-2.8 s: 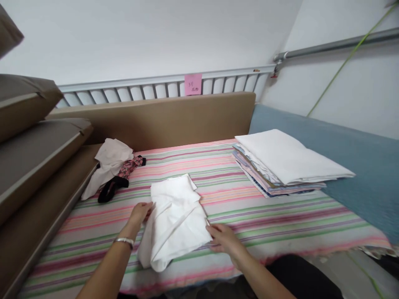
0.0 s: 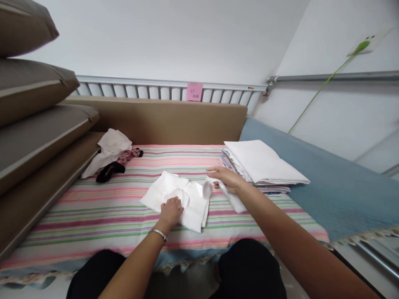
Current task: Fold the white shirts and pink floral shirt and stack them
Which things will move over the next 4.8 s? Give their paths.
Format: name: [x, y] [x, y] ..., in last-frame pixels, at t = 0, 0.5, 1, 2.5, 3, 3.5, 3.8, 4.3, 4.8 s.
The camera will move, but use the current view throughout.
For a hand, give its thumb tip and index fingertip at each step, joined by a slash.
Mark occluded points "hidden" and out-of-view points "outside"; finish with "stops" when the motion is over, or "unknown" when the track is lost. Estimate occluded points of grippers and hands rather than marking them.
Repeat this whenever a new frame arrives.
white shirt with ties: [181, 200] [176, 202] [180, 202] [179, 200] [177, 195] [231, 160] [263, 142] [257, 164] [261, 167]
left hand: [182, 208]/[182, 202] [157, 201]/[159, 196] [163, 174]/[162, 174] [163, 183]/[158, 188] [162, 182]/[161, 183] unknown
right hand: [208, 175]/[207, 172] [187, 199]/[184, 191] [210, 189]/[209, 188] [206, 196]/[204, 202] [200, 192]/[197, 193] [260, 163]/[255, 156] [296, 148]/[295, 142] [279, 170]/[276, 168] [300, 177]/[296, 176]

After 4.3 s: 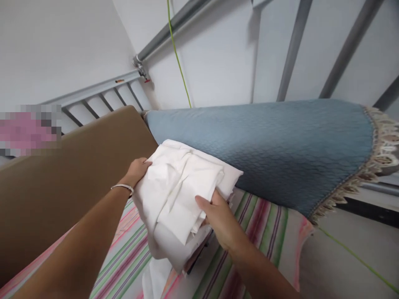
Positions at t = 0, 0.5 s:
left hand: [151, 163]/[151, 165] [156, 161]/[152, 154]
right hand: [198, 198]/[197, 185] [227, 206]/[223, 193]

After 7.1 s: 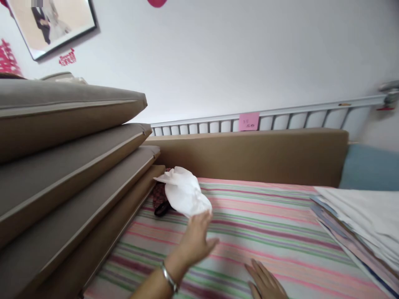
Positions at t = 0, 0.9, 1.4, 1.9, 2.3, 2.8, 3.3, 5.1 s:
white shirt: [186, 193] [224, 270] [226, 277] outside [184, 298] outside outside outside
left hand: [214, 238]/[211, 212] outside [238, 270]/[245, 263] outside outside outside outside unknown

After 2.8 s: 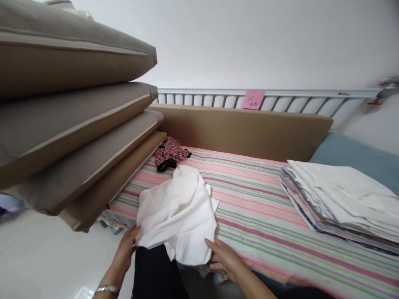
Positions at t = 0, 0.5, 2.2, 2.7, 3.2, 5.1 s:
white shirt: [179, 216] [180, 216] [202, 205] [211, 196] [209, 196] [206, 208]
left hand: [140, 224]/[139, 224] [146, 218]/[147, 219] unknown
right hand: [206, 237]/[203, 239] [210, 239]/[205, 240] [314, 155]/[301, 149] [269, 235]/[266, 235] [247, 229]/[244, 230] [265, 256]/[261, 258]

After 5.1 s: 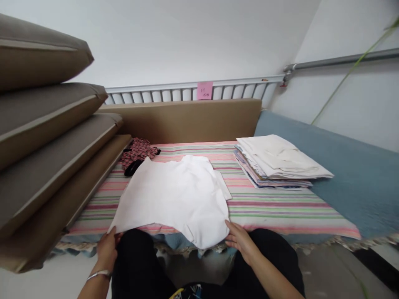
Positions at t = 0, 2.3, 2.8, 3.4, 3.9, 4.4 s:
white shirt: [176, 198] [174, 206] [181, 207] [180, 205] [181, 189] [179, 190]
right hand: [224, 220]/[223, 224] [232, 212]/[235, 218] [228, 230]/[230, 230] [224, 221]/[224, 226] [216, 187]/[213, 186] [209, 207]/[208, 199]

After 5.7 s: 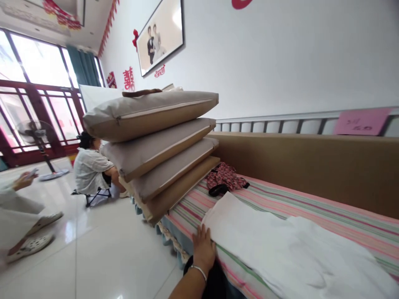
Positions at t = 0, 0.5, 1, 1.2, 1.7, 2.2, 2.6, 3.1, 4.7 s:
white shirt: [287, 249] [290, 256] [293, 262] [283, 259] [283, 260] [283, 260] [283, 260] [282, 270] [277, 260]

